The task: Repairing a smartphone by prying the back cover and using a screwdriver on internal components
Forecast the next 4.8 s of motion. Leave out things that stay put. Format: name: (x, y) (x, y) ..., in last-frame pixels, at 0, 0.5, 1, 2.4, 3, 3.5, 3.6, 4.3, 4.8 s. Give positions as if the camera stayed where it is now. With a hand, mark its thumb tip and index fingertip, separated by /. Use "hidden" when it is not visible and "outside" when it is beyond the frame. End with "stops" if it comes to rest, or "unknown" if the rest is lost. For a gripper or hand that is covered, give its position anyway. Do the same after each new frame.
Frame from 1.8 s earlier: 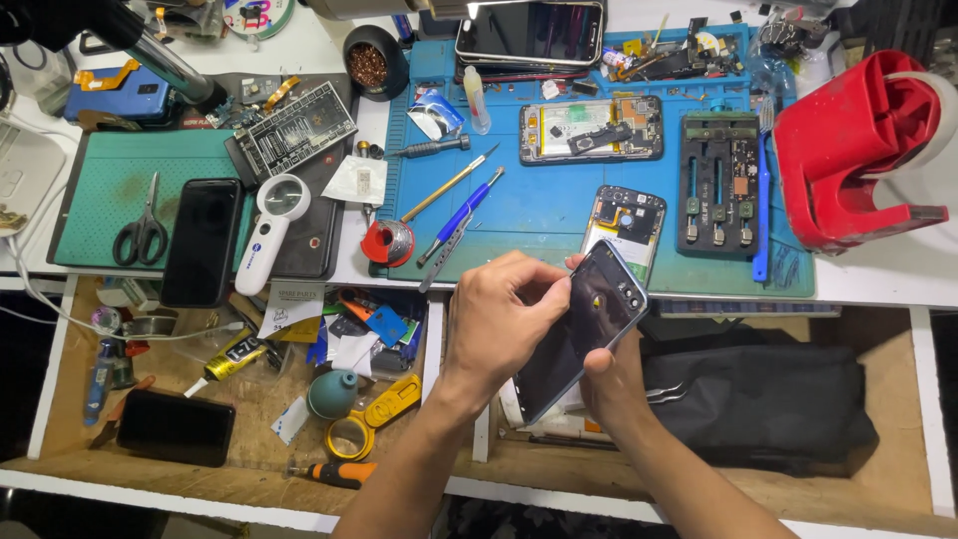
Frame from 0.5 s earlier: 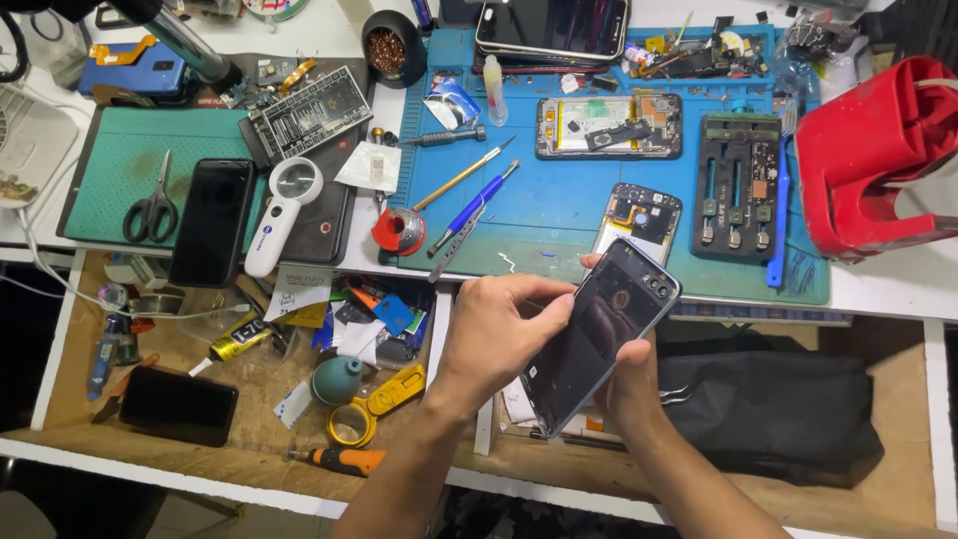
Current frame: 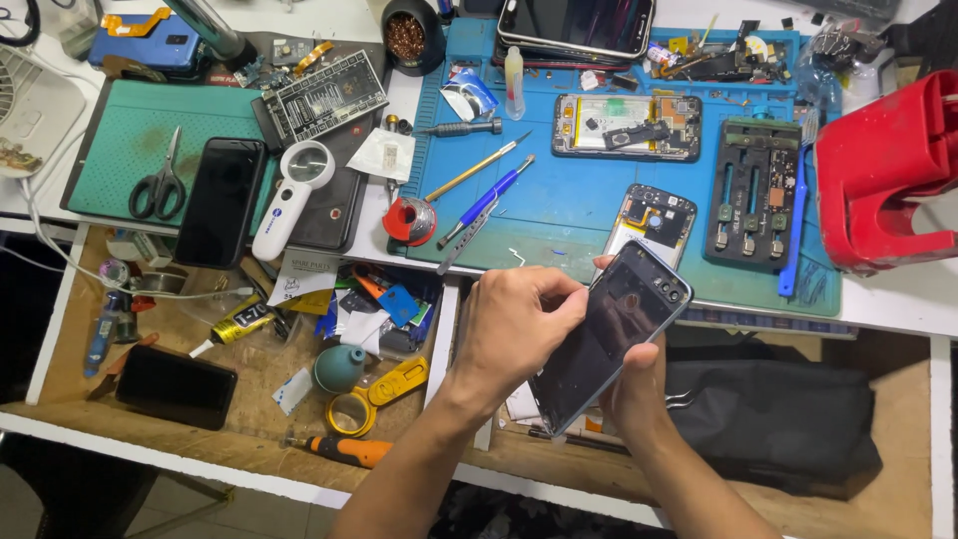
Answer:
dark phone back cover: (609, 337) (601, 348) (592, 350) (589, 354) (589, 356) (594, 356) (600, 351) (594, 351) (588, 352)
left hand: (586, 296)/(586, 300) (589, 290)/(591, 285) (576, 291)/(582, 291) (570, 298)/(575, 305) (566, 300)/(572, 302) (570, 300)/(574, 297) (562, 298)/(569, 290) (563, 306)/(570, 307) (561, 306)/(565, 311)
right hand: (652, 363)/(593, 267) (641, 377)/(586, 265) (623, 379)/(589, 272) (618, 389)/(578, 275) (619, 389)/(577, 280) (631, 379)/(579, 279) (651, 364)/(584, 276) (636, 379)/(584, 283) (624, 379)/(578, 280)

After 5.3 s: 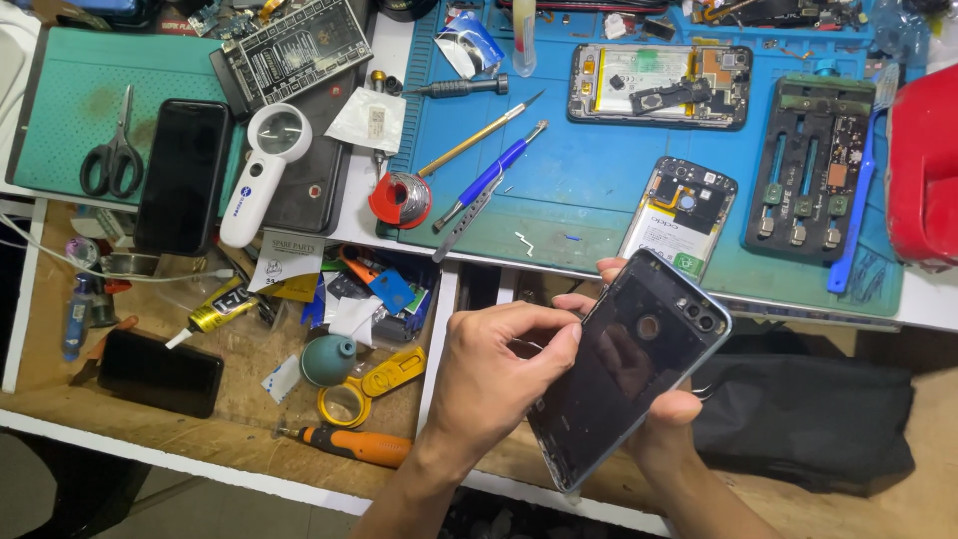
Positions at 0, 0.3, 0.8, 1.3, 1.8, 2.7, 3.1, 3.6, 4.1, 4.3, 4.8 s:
left hand: (573, 328)/(584, 324) (575, 326)/(585, 327) (574, 327)/(585, 331) (571, 329)/(584, 333) (574, 332)/(584, 339) (567, 335)/(585, 334) (566, 337)/(581, 336) (567, 337)/(573, 359) (568, 343)/(579, 345) stops
right hand: (689, 421)/(608, 273) (675, 423)/(615, 277) (668, 429)/(612, 271) (690, 422)/(606, 273) (677, 424)/(606, 276) (681, 426)/(604, 287) (671, 431)/(600, 286) (657, 451)/(607, 288) (676, 436)/(599, 284) (683, 425)/(601, 287) (673, 428)/(597, 287)

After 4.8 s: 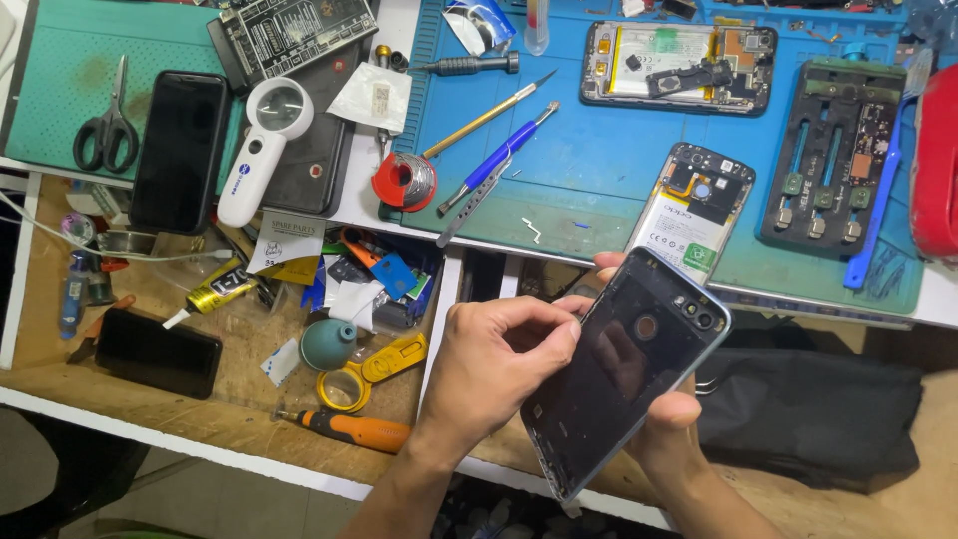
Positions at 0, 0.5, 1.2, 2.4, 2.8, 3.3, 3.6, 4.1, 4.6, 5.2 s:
dark phone back cover: (624, 373) (618, 372) (639, 349) (641, 356) (625, 367) (616, 361) (621, 357) (620, 358) (625, 349) (624, 378)
silver curved tweezers: (473, 204) (473, 204) (491, 181) (544, 403) (525, 412) (518, 383) (520, 378) (519, 380) (527, 379) (531, 389)
left hand: (573, 332)/(587, 331) (571, 326)/(584, 330) (487, 197)/(463, 200) (585, 370)/(585, 347) (568, 364)/(564, 349) (558, 356)/(555, 336) (559, 351)/(556, 335) (554, 347)/(552, 338) (565, 361)/(555, 340) (566, 368)/(559, 350)
right hand: (687, 425)/(607, 276) (684, 414)/(602, 275) (731, 352)/(608, 262) (700, 410)/(599, 264) (663, 447)/(628, 274) (645, 429)/(579, 267) (654, 412)/(566, 266) (662, 386)/(551, 274) (646, 425)/(629, 287) (654, 309)/(611, 276)

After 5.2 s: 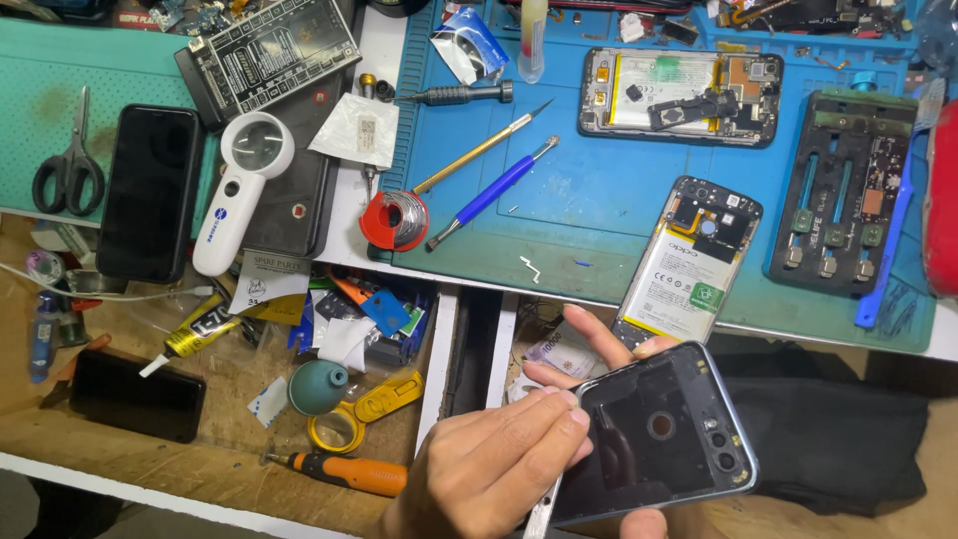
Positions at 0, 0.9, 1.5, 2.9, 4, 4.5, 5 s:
right hand: (670, 360)/(622, 323) (648, 346)/(560, 317) (648, 349)/(567, 316) (643, 528)/(640, 340) (649, 519)/(587, 314) (650, 518)/(582, 316) outside/(647, 345)

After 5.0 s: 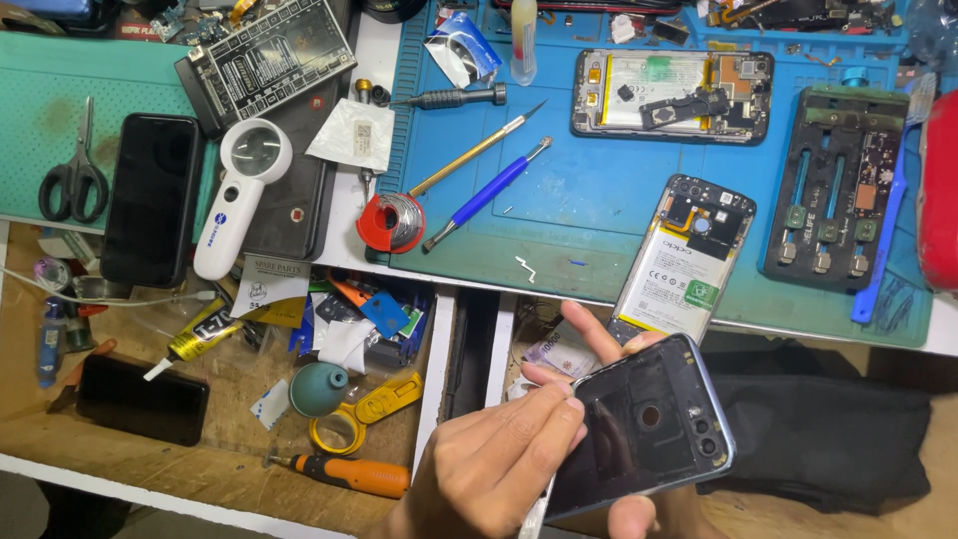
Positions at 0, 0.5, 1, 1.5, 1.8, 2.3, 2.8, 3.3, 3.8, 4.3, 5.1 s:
silver curved tweezers: (546, 479) (551, 480) (545, 484) (546, 485) (547, 487) (544, 489) (545, 487) (545, 486) (436, 358) (499, 217) (499, 217)
left hand: (579, 432)/(575, 409) (578, 428)/(576, 409) (578, 440)/(573, 420) (561, 440)/(571, 416) (562, 437)/(573, 415) (575, 442)/(572, 419) (564, 441)/(571, 419) (564, 433)/(574, 409) (478, 328)/(477, 342) (565, 347)/(576, 318) (574, 384)/(592, 383)
right hand: (637, 538)/(636, 343) (633, 505)/(592, 320) (644, 488)/(577, 320) (625, 508)/(618, 354) outside/(617, 334) outside/(621, 351) outside/(626, 349) outside/(615, 335) (696, 499)/(628, 325) (695, 492)/(591, 296) outside/(628, 341)

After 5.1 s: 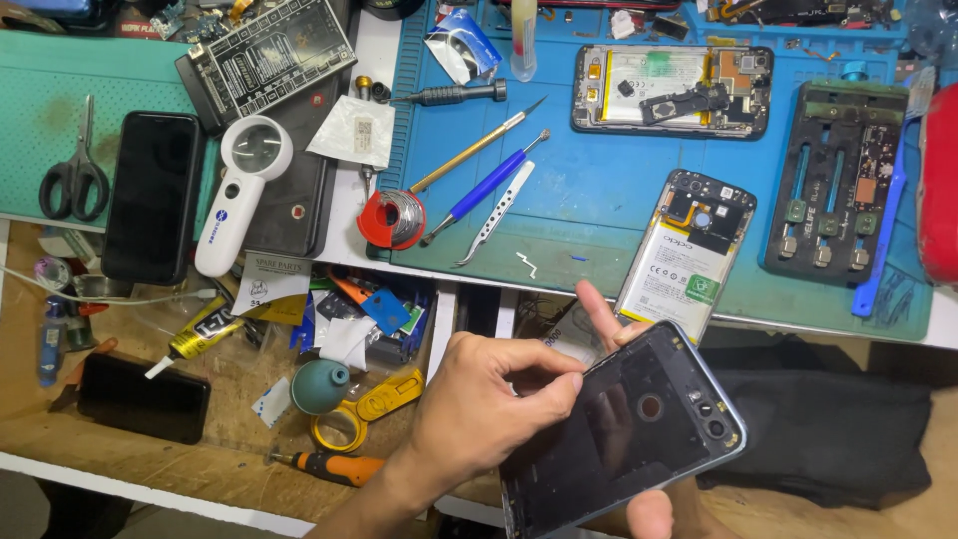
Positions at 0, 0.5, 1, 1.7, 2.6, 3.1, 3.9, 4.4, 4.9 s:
dark phone back cover: (621, 434) (622, 434) (625, 426) (596, 346) (586, 358) (579, 360) (590, 366) stops
left hand: (573, 378)/(591, 377) (573, 378)/(594, 372) (581, 373)/(602, 375) (551, 313)/(570, 318) (542, 320)/(559, 330) (543, 316)/(558, 333) (546, 322)/(556, 338) stops
right hand: (658, 534)/(626, 335) (665, 531)/(628, 326) (665, 526)/(632, 305) (608, 445)/(573, 304) (584, 464)/(566, 304) (574, 473)/(564, 303) (572, 482)/(565, 309) stops

